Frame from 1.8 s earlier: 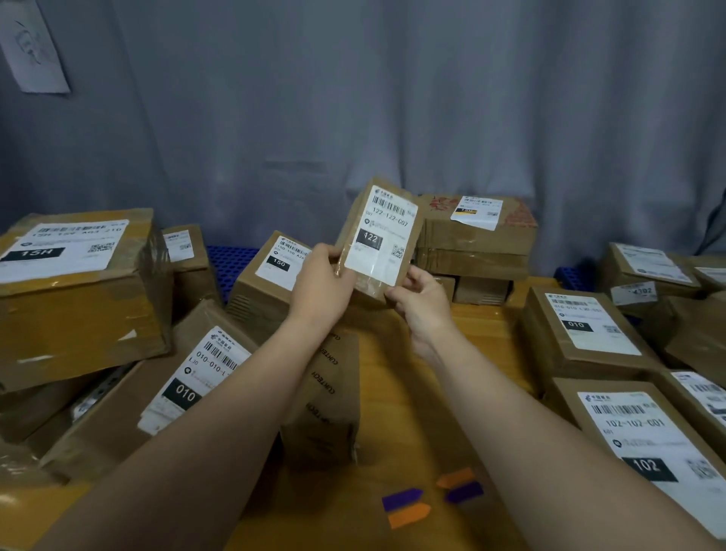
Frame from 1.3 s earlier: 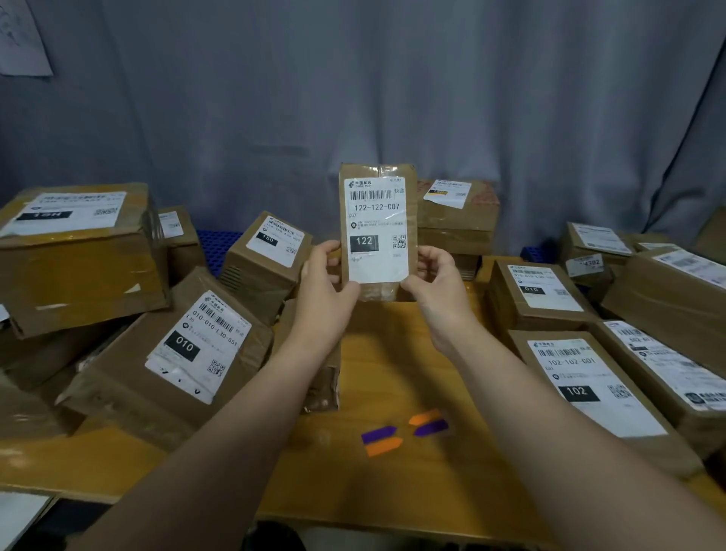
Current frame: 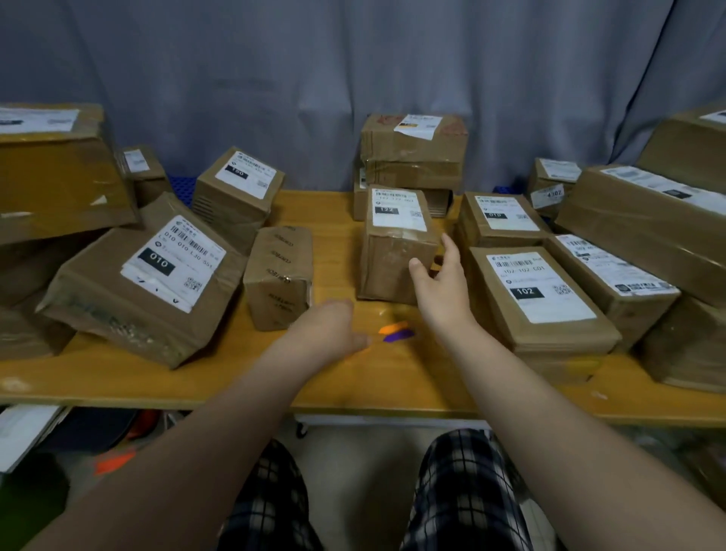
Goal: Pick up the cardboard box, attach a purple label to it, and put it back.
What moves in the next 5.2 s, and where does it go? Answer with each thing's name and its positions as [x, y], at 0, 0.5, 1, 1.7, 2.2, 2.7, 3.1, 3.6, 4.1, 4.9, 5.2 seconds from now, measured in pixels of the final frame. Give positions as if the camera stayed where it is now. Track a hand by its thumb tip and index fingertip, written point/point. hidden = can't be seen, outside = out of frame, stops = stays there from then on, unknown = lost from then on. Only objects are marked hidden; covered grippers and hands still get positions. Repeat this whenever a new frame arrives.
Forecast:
narrow cardboard box marked 122: [397, 244] [397, 244] [397, 244] [397, 244] [397, 244] [397, 244] [397, 244] [397, 244] [396, 242] [401, 216] [401, 218]
purple and orange sticky label pad: hidden [360, 338] [377, 244] [373, 227] [373, 230] [372, 240] [350, 230] [369, 338] [366, 347] stops
purple sticky label: hidden hidden hidden hidden hidden hidden [374, 224] [390, 242] [414, 209] [391, 231] [394, 234]
left hand: [372, 335]/[349, 309] [368, 342]/[355, 321] [374, 231]/[394, 242] [367, 204]/[377, 217] [365, 204]/[376, 217] [368, 218]/[373, 227] [341, 216]/[348, 222] [379, 318]/[375, 318] [373, 205]/[355, 209] [386, 217]/[375, 220] [383, 228]/[372, 225]
right hand: [412, 258]/[442, 230] [407, 286]/[409, 276] [384, 236]/[378, 218] [382, 225]/[374, 206] [380, 224]/[372, 208] [372, 224]/[379, 228] [387, 217]/[387, 219] [406, 235]/[407, 241] [429, 205]/[423, 213] [398, 219]/[400, 231] [405, 224]/[413, 235]

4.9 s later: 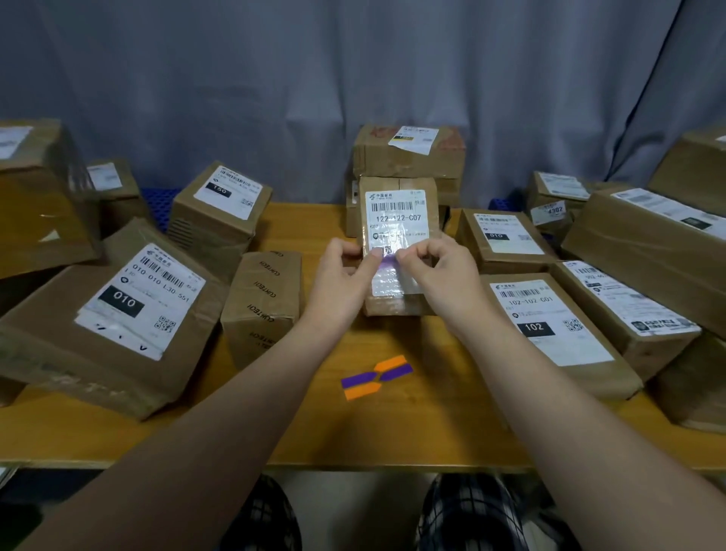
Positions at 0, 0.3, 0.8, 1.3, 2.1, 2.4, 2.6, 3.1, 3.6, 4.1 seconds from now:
narrow cardboard box marked 122: [398, 244] [398, 246] [343, 182] [313, 194] [326, 193] stops
cardboard box marked 150: [219, 212] [219, 212] [219, 212] [219, 212] [219, 212] [219, 212] [219, 212] [227, 212] [276, 120] [377, 174]
purple sticky label: [388, 261] [390, 264] [344, 197] [298, 178] [316, 167] stops
left hand: [382, 246]/[370, 248] [378, 257]/[366, 254] [395, 256]/[317, 160] [337, 226]/[305, 165] [317, 186]/[318, 174] [312, 189]/[303, 170] [269, 191]/[252, 164] [260, 219]/[217, 177] [306, 176]/[237, 110] [324, 199]/[318, 178]
right hand: [395, 247]/[398, 260] [403, 252]/[412, 263] [381, 200]/[366, 175] [337, 188]/[327, 180] [367, 185]/[357, 183] [357, 178]/[347, 176] [326, 175]/[317, 168] [302, 205]/[294, 191] [278, 143]/[298, 154] [378, 216]/[392, 182]

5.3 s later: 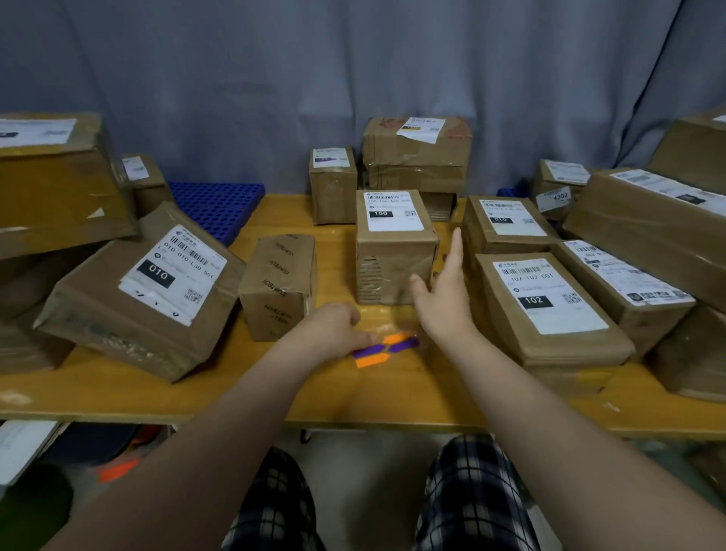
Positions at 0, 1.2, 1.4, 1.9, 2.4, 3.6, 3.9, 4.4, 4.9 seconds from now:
purple and orange sticky label pad: [370, 356] [371, 305] [373, 306] [373, 314] [375, 305] [376, 280] [379, 294] [363, 350] [360, 355]
purple sticky label: hidden hidden hidden hidden hidden hidden hidden [401, 268] [398, 204]
left hand: [378, 336]/[357, 318] [369, 295]/[380, 293] [370, 294]/[381, 299] [369, 297]/[381, 307] [369, 292]/[380, 297] [371, 262]/[375, 267] [375, 263]/[380, 266] [368, 330]/[365, 320] [403, 238]/[377, 191]
right hand: [414, 275]/[461, 226] [379, 301]/[373, 282] [379, 301]/[373, 284] [377, 302]/[370, 285] [378, 296]/[375, 281] [381, 259]/[378, 256] [379, 270]/[379, 267] [418, 250]/[415, 249] [406, 195]/[406, 189]

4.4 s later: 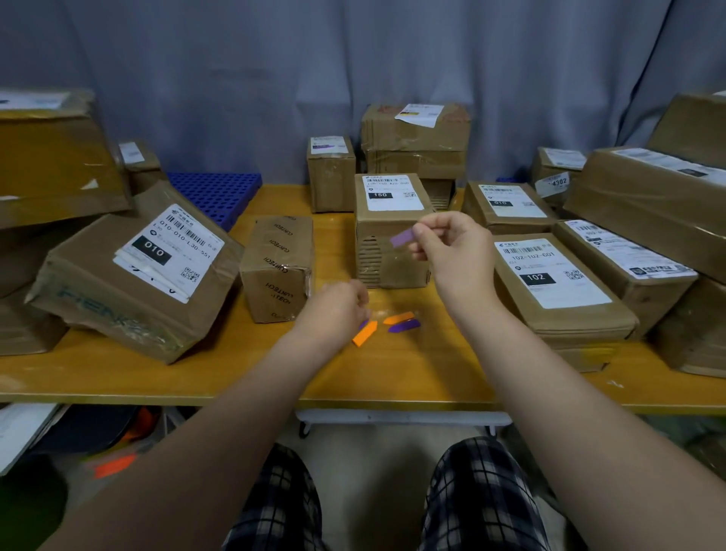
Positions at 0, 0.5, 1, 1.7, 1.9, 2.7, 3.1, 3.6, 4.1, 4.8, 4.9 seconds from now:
cardboard box marked 150: [392, 227] [393, 222] [393, 213] [392, 217] [389, 190] [267, 155] [280, 171] [281, 157] [279, 168] stops
small cardboard box with black lettering and handwriting: [278, 268] [278, 268] [278, 268] [278, 268] [278, 268] [278, 268] [278, 268] [278, 268] [286, 271] [350, 193] [359, 191]
purple sticky label: [403, 237] [399, 185] [385, 188] [387, 191] [388, 170] [261, 135] [272, 145] [278, 132] [275, 142] stops
left hand: [368, 311]/[365, 302] [403, 216]/[376, 171] [405, 220]/[386, 178] [395, 214]/[355, 184] [394, 187]/[371, 165] [244, 152]/[239, 152] [265, 155]/[242, 158] [291, 134]/[266, 134] [314, 249]/[277, 219] [312, 205]/[306, 195] [309, 208]/[310, 199]
right hand: [418, 226]/[416, 223] [406, 173]/[406, 166] [387, 177]/[399, 158] [414, 179]/[423, 192] [413, 181]/[413, 173] [289, 161]/[286, 144] [324, 153]/[318, 148] [349, 152]/[343, 149] [326, 244]/[325, 235] [384, 215]/[405, 213] [388, 211]/[392, 212]

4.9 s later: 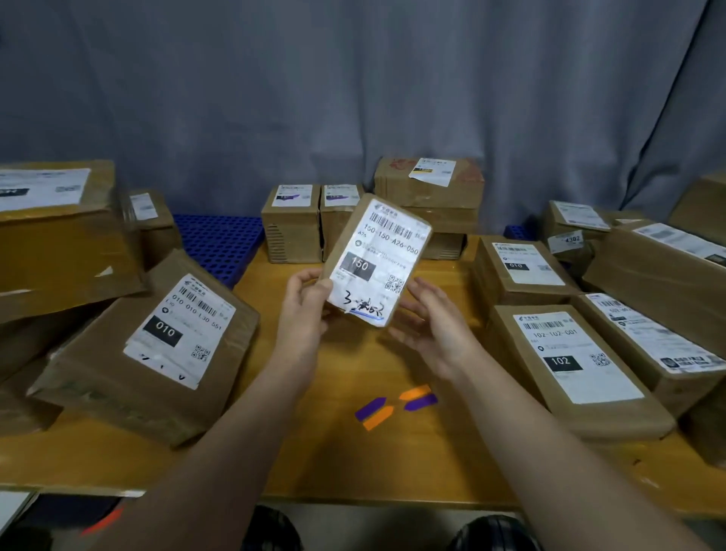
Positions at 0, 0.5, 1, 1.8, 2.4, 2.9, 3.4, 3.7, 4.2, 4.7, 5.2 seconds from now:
small cardboard box with black lettering and handwriting: [375, 260] [381, 252] [386, 260] [387, 312] [384, 313] [384, 313] [384, 313] [384, 313] [384, 313] [386, 306] [389, 304]
purple and orange sticky label pad: [374, 412] [374, 412] [374, 412] [361, 399] [355, 372] [364, 331] [364, 332] [365, 340] [355, 402] stops
purple sticky label: hidden hidden hidden hidden hidden hidden hidden hidden [392, 305] [380, 285] [388, 290]
left hand: [326, 281]/[327, 272] [338, 278]/[329, 266] [345, 292]/[336, 280] [363, 402]/[350, 377] [363, 371]/[355, 377] [358, 311]/[375, 305] [359, 304]/[370, 311] [360, 314]/[365, 321] [361, 379]/[346, 357] [385, 318]/[369, 269] [390, 315]/[379, 280]
right hand: [405, 283]/[408, 279] [410, 270]/[400, 269] [421, 268]/[403, 267] [408, 309]/[438, 290] [382, 330]/[376, 311] [369, 318]/[362, 295] [370, 318]/[364, 302] [365, 324]/[369, 323] [403, 302]/[406, 307] [388, 278]/[390, 292] [400, 280]/[414, 277]

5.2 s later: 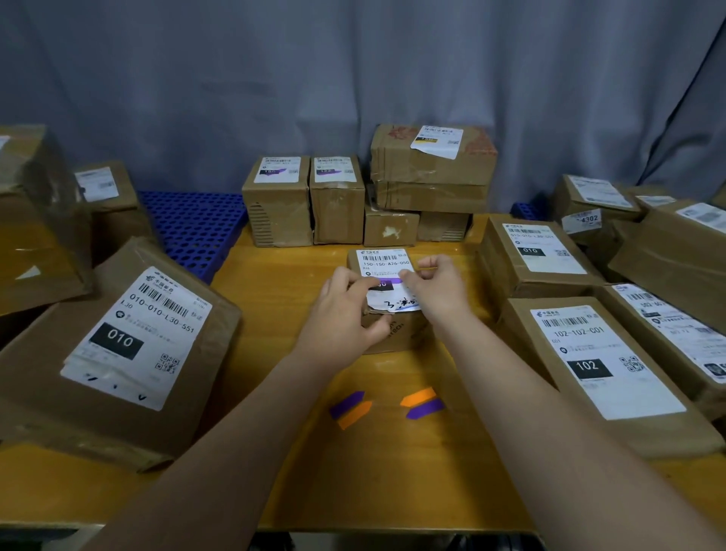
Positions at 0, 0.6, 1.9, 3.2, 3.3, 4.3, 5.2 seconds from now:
small cardboard box with black lettering and handwriting: [389, 299] [342, 143] [340, 153] stops
yellow-taped cardboard box marked 15H: [40, 216] [40, 216] [40, 216] outside [270, 5] [388, 307] [385, 324]
purple and orange sticky label pad: [351, 409] [351, 409] [351, 409] [351, 409] [351, 409] [357, 405] [346, 313]
purple sticky label: [387, 281] [344, 139] hidden hidden hidden [347, 135] [347, 135]
left hand: [390, 310]/[377, 270] [350, 191]/[307, 144] [189, 52]/[144, 10] [177, 105]/outside [221, 109]/[169, 10] [363, 409]/[334, 372] [345, 308]/[350, 312]
right hand: [401, 268]/[416, 264] [363, 170]/[375, 147] [285, 85]/[271, 67] [270, 2]/[284, 26] [298, 39]/[327, 46] [411, 298]/[411, 282] [413, 302]/[414, 285]

